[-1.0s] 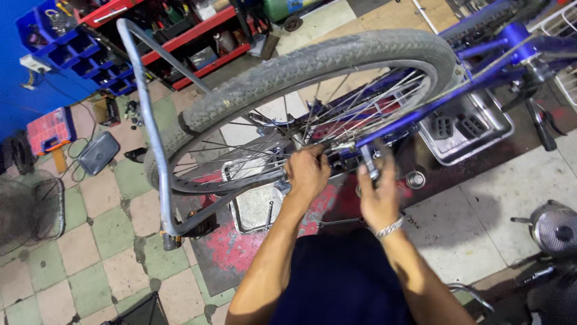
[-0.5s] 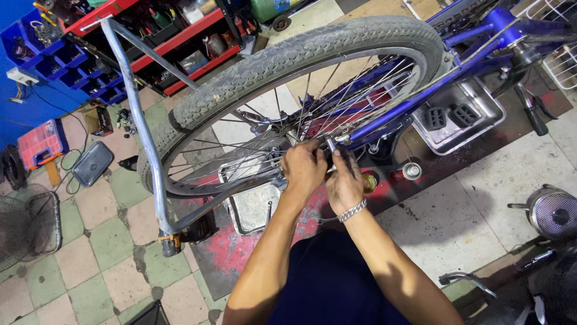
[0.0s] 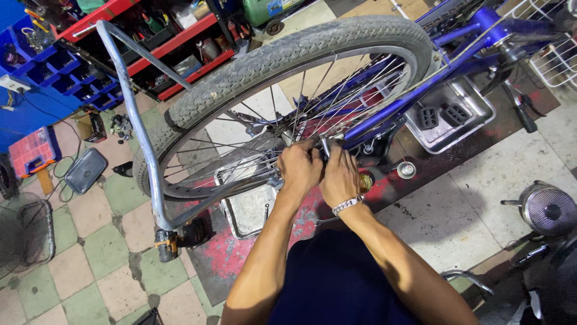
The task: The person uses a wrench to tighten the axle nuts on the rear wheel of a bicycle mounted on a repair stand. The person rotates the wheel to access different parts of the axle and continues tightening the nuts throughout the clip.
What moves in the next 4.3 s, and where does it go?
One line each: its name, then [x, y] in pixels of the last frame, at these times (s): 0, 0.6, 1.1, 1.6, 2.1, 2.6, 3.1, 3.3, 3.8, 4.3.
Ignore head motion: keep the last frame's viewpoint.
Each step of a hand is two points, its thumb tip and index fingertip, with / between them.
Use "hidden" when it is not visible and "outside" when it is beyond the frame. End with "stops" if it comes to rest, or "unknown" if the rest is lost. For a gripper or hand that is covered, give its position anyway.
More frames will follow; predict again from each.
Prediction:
ratchet wrench with chrome socket: [326, 150] [327, 153] [329, 152] [335, 159] [336, 158] [336, 159] [335, 159] [336, 159] [335, 160] [346, 170]
right hand: [325, 168]/[333, 141] [332, 145]/[332, 145] [322, 145]/[335, 145] [330, 165]/[332, 157] [331, 165]/[341, 155] [329, 165]/[333, 158] [335, 161]/[330, 166] [338, 163]/[332, 166] [350, 163]/[336, 165] [338, 177]/[344, 164]

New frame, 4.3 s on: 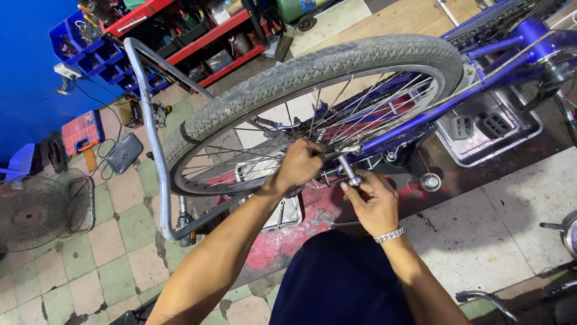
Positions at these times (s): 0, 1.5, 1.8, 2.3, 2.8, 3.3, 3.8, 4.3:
ratchet wrench with chrome socket: [353, 179] [345, 171] [345, 171] [342, 174] [338, 156] [344, 167] [340, 169] [345, 168]
right hand: [344, 185]/[352, 173] [339, 178]/[343, 158] [335, 179]/[354, 151] [331, 177]/[343, 170] [341, 175]/[343, 165] [335, 176]/[349, 156] [333, 178]/[341, 160] [337, 177]/[348, 168]

